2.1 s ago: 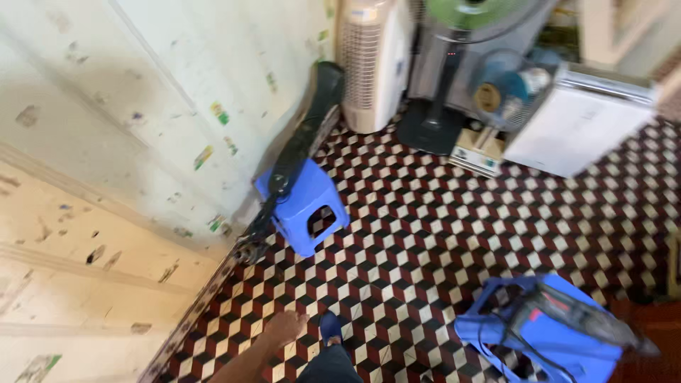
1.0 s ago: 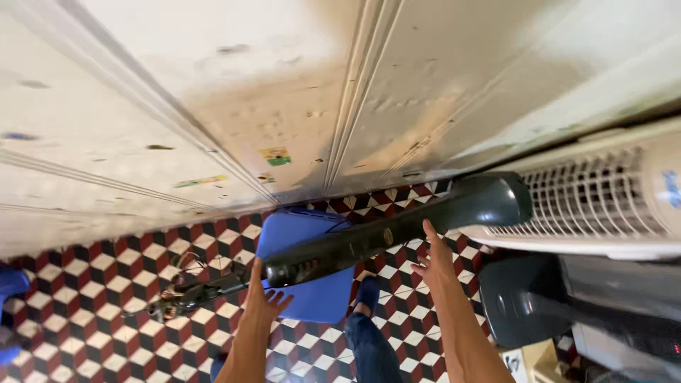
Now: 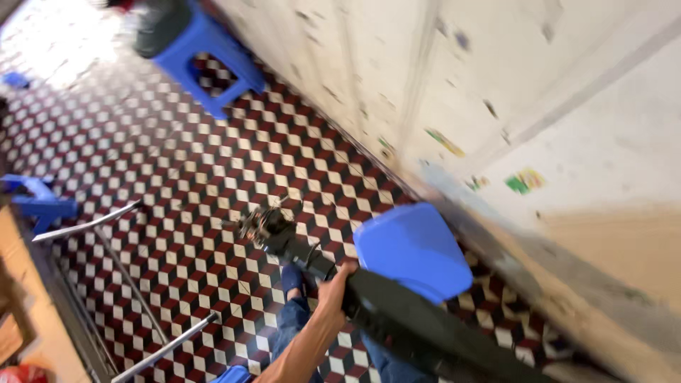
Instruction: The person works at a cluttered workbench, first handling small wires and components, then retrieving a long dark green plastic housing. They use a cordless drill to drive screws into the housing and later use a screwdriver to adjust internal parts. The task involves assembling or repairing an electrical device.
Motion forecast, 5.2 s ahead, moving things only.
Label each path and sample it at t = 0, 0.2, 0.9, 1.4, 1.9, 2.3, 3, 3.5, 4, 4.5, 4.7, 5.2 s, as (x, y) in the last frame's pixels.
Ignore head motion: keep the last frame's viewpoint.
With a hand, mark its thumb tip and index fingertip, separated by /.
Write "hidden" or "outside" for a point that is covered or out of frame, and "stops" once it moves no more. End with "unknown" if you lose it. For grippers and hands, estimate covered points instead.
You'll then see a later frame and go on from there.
long dark green fan stand housing with motor: (431, 335) (378, 350) (109, 347) outside outside outside outside outside outside outside outside outside
left hand: (352, 267)/(346, 272) (283, 300)/(281, 306) outside outside outside outside outside outside outside outside outside outside
right hand: (482, 353)/(508, 343) (454, 311)/(471, 292) (160, 252)/(187, 218) outside outside outside outside outside outside outside outside outside

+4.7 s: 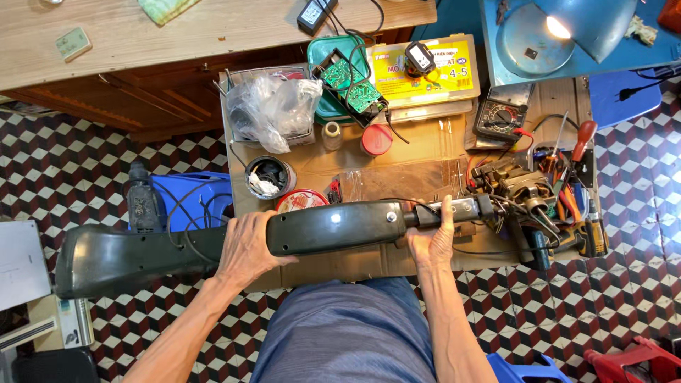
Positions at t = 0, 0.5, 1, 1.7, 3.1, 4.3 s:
long dark green fan stand housing with motor: (282, 233) (296, 225) (298, 226) (300, 222) (321, 221) (335, 220)
left hand: (296, 260)/(275, 208) (307, 240)/(287, 201) (307, 244)/(289, 201) (313, 244)/(293, 201) (313, 262)/(291, 223) (401, 207)/(396, 198)
right hand: (450, 198)/(433, 199) (438, 202)/(431, 204) (433, 194)/(426, 196) (437, 187)/(431, 191) (403, 198)/(412, 199) (568, 255)/(562, 256)

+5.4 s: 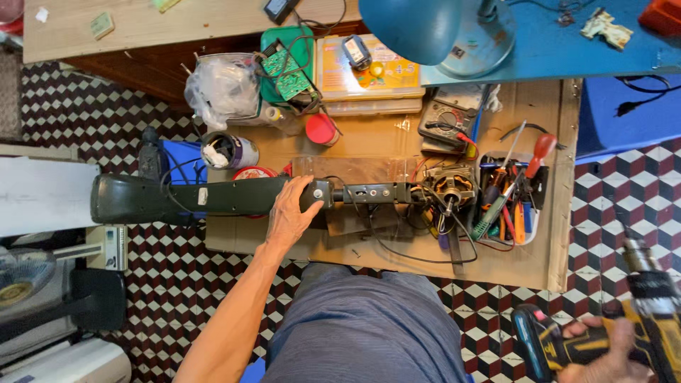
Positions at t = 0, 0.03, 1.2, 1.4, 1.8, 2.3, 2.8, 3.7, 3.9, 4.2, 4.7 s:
long dark green fan stand housing with motor: (250, 196) (250, 196) (235, 195) (236, 196) (236, 194) (238, 197) (246, 199) (261, 193) stops
yellow and black cordless drill: (628, 330) (631, 338) (301, 302) (311, 305) (320, 303) (334, 309) (401, 278) (423, 242) (424, 239) (423, 242) (422, 245)
left hand: (318, 204)/(308, 180) (318, 206)/(306, 178) (242, 218)/(233, 172) (244, 217)/(234, 172) (245, 216)/(236, 172) (251, 219)/(239, 175) (327, 221)/(323, 176) (330, 215)/(328, 176) stops
right hand: (619, 323)/(605, 320) (633, 330)/(610, 322) (330, 296)/(360, 274) (337, 295)/(359, 277) (342, 297)/(364, 280) (350, 303)/(369, 287) (404, 268)/(404, 260) (408, 242)/(402, 243) (411, 242)/(404, 239) (409, 243)/(400, 246) (409, 246)/(402, 253)

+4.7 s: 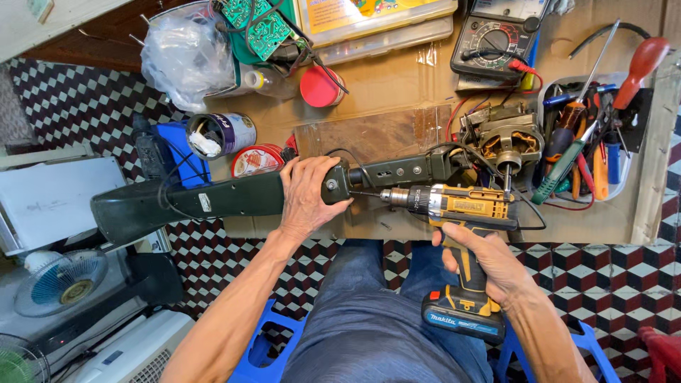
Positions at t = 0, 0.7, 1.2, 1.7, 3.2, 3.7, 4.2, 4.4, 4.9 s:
yellow and black cordless drill: (466, 231) (465, 229) (465, 227) (470, 226) (474, 230) (476, 231) (487, 246) (498, 258) (520, 275)
left hand: (346, 201)/(335, 159) (348, 202)/(337, 160) (349, 201)/(337, 161) (350, 202)/(339, 161) (354, 201)/(337, 159) (354, 201)/(336, 159) (356, 200)/(352, 189) (356, 198)/(354, 192) (358, 188)/(356, 187)
right hand: (447, 228)/(439, 235) (448, 230)/(437, 239) (450, 224)/(443, 230) (452, 223)/(446, 224) (458, 226)/(448, 224) (460, 226)/(449, 222) (476, 237)/(461, 233) (491, 249)/(473, 239) (518, 269)/(503, 249)

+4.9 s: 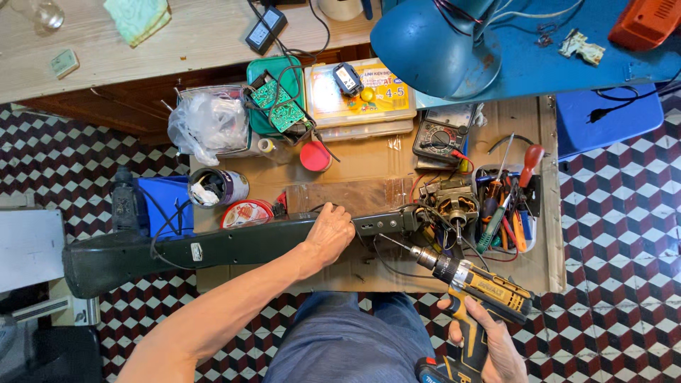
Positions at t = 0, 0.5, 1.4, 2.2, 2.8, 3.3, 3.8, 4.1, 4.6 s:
yellow and black cordless drill: (476, 306) (471, 310) (465, 322) (464, 305) (436, 237) stops
left hand: (342, 239)/(340, 238) (345, 240)/(343, 237) (347, 244)/(343, 238) (343, 176)/(342, 176) (336, 254)/(328, 213) (336, 254)/(328, 215) (330, 255)/(327, 215) (331, 255)/(327, 217) unknown
right hand: (473, 299)/(461, 287) (468, 301)/(456, 289) (462, 313)/(453, 301) (455, 294)/(448, 278) (420, 231)/(412, 234) (418, 233)/(408, 236) (416, 232)/(407, 237) (418, 231)/(409, 234) (417, 227)/(410, 229)

